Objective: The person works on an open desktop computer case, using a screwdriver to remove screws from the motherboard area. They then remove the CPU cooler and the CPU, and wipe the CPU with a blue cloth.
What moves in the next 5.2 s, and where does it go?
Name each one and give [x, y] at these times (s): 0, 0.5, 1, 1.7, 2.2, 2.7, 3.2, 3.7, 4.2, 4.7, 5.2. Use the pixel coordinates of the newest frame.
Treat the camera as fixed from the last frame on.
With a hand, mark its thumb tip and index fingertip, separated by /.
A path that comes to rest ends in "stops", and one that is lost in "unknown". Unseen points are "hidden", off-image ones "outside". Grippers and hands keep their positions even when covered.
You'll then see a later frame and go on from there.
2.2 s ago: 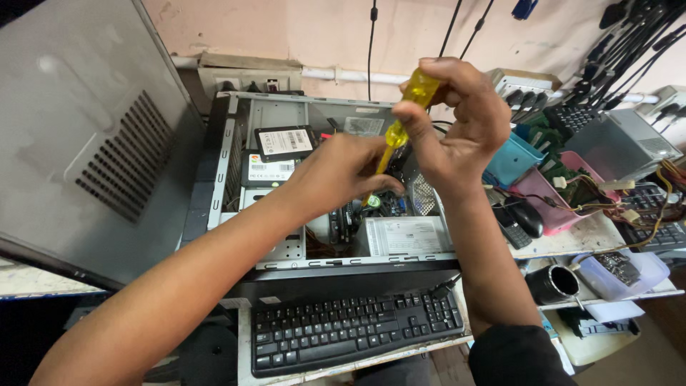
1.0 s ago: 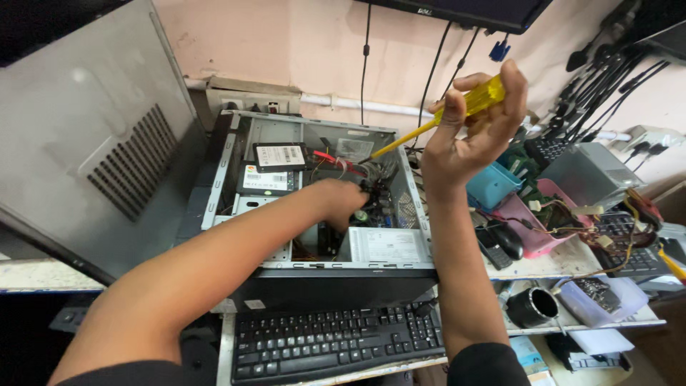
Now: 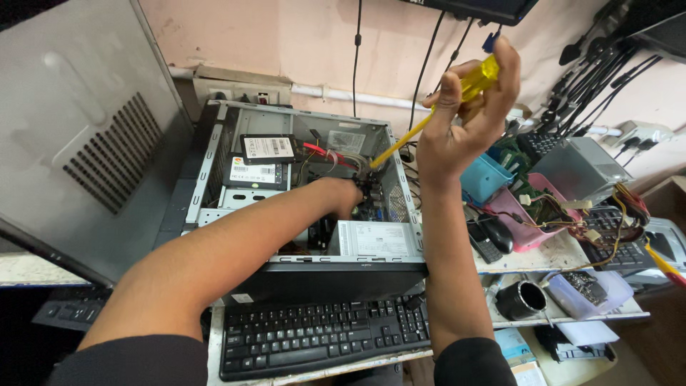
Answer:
yellow screwdriver: [429, 120] [421, 125] [416, 123] [410, 121] [410, 123] [413, 126] [405, 123] [439, 119] [492, 176] [528, 216] [455, 263]
CPU cooler with black fan and round heatsink: [354, 204] [354, 206] [354, 205] [353, 206] [356, 204] [356, 205] [357, 204] [361, 197] [363, 187] [359, 186] [353, 185]
left hand: [346, 225]/[351, 207] [344, 227]/[349, 207] [344, 227]/[352, 205] [349, 219]/[352, 204] [349, 219]/[355, 204] [347, 224]/[355, 200] [351, 221]/[358, 202] [353, 226]/[370, 179] [362, 209]/[360, 156] [352, 188]/[357, 154] [344, 185]/[357, 158]
right hand: [450, 72]/[497, 51] [430, 68]/[464, 43] [417, 72]/[451, 40] [421, 74]/[432, 53] [443, 62]/[435, 59] [464, 60]/[449, 59] [439, 67]/[432, 56] [499, 58]/[500, 38] unknown

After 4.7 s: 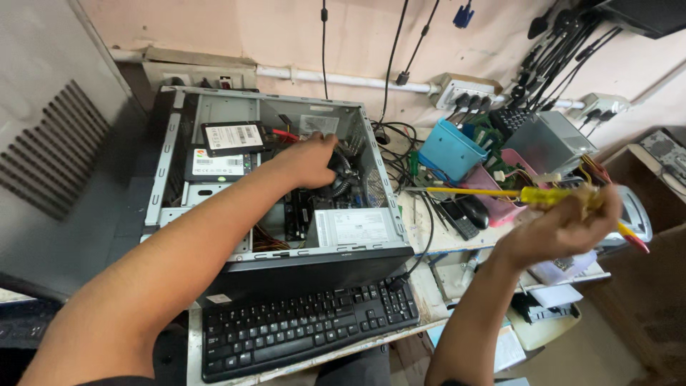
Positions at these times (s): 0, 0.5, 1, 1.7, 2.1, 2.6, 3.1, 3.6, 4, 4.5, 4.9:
yellow screwdriver: [504, 193] [440, 245] [444, 253] [451, 264] stops
CPU cooler with black fan and round heatsink: [334, 172] [329, 171] [326, 173] [332, 169] [331, 170] [329, 171] [331, 169] [331, 167] [331, 150] [345, 130] [379, 145]
left hand: [327, 174]/[331, 139] [319, 172]/[331, 143] [315, 170]/[335, 145] [321, 172]/[337, 146] [316, 171]/[333, 147] [316, 176]/[331, 149] [322, 179]/[330, 153] [322, 176]/[330, 151] [326, 156]/[329, 125] [347, 122]/[335, 76] [384, 145]/[372, 85]
right hand: [581, 197]/[600, 192] [454, 273]/[464, 272] [395, 210]/[393, 205] [304, 208]/[309, 228] [311, 213]/[309, 229] [326, 222]/[314, 233] [326, 223]/[318, 229] [324, 224]/[318, 230] [322, 177]/[313, 183] [347, 174]/[395, 100] [376, 168]/[399, 122]

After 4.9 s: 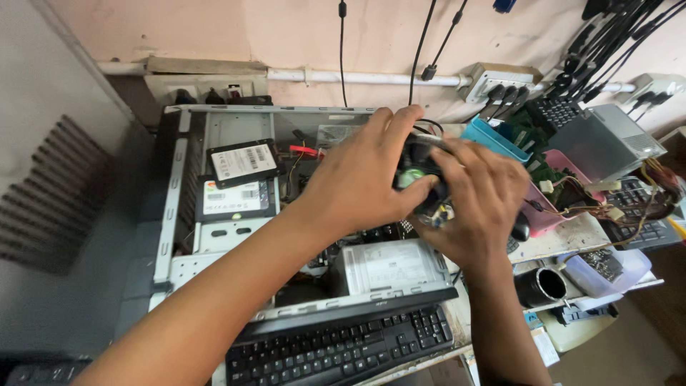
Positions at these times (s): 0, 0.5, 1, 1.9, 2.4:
CPU cooler with black fan and round heatsink: [419, 177] [470, 207] [458, 212] stops
left hand: [427, 180]/[411, 107] [339, 204]/[346, 189] [320, 219]/[337, 201] [333, 243]/[355, 219] [338, 239]/[359, 222]
right hand: [412, 198]/[444, 150] [472, 226]/[483, 207] [477, 230]/[457, 211] [484, 219]/[456, 205] [490, 219]/[456, 204]

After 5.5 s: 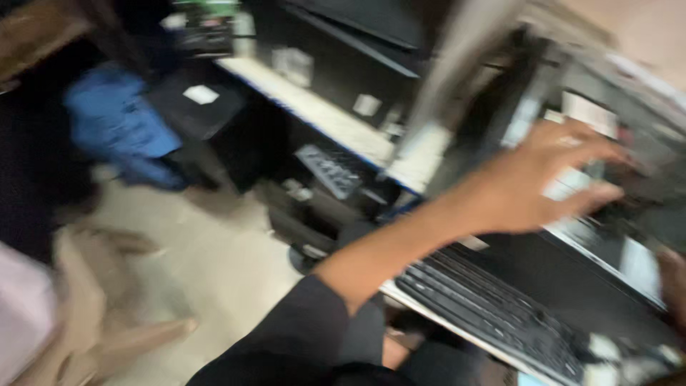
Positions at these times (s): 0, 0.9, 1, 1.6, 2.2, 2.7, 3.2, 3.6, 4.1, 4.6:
left hand: [604, 199]/[610, 161] [556, 220]/[557, 215] [547, 221]/[549, 214] [543, 221]/[550, 212] [556, 220]/[563, 216] [584, 214]/[611, 208] [597, 198]/[606, 198] [628, 188]/[643, 187] [633, 192]/[657, 187] [627, 194]/[652, 188]
right hand: [630, 262]/[648, 262] outside outside outside outside outside [614, 245]/[590, 231] [607, 231]/[588, 227] [607, 236]/[579, 224] [604, 242]/[573, 226]

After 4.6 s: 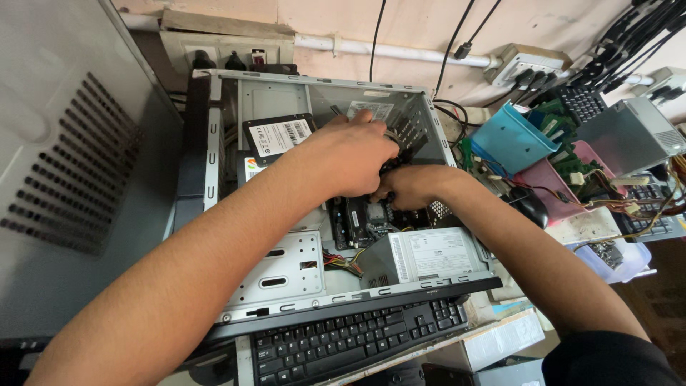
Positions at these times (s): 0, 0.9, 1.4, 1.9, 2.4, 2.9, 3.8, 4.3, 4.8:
square CPU chip: [376, 211] [376, 211] [379, 210] [380, 180] [146, 313] outside outside outside outside
left hand: [367, 186]/[383, 164] [370, 187]/[384, 163] [385, 146]/[405, 124] outside outside outside outside outside outside
right hand: [399, 208]/[375, 204] [399, 202]/[383, 200] [393, 199]/[389, 199] [378, 188]/[354, 155] [290, 311]/[266, 254] outside outside outside outside

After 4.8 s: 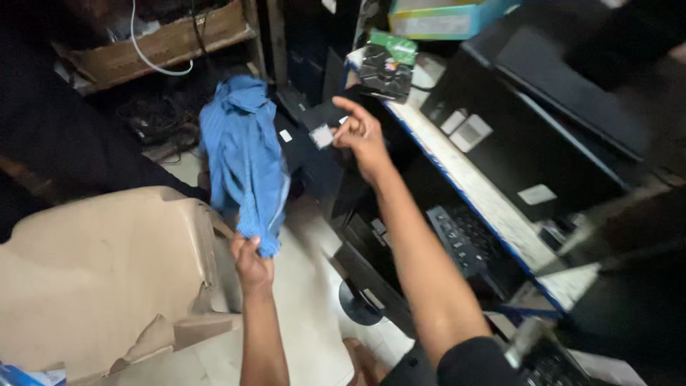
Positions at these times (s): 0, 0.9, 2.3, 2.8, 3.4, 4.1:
square CPU chip: [323, 136] outside outside [516, 368] [507, 375] [495, 385]
blue checked cloth: [244, 161] outside [466, 357] [458, 338] [429, 335] [438, 348]
left hand: [260, 238]/[256, 206] outside outside [510, 379]/[515, 375] [473, 376]/[477, 367] outside/[488, 378]
right hand: [340, 139]/[336, 100] outside outside outside [498, 384]/[504, 380] outside

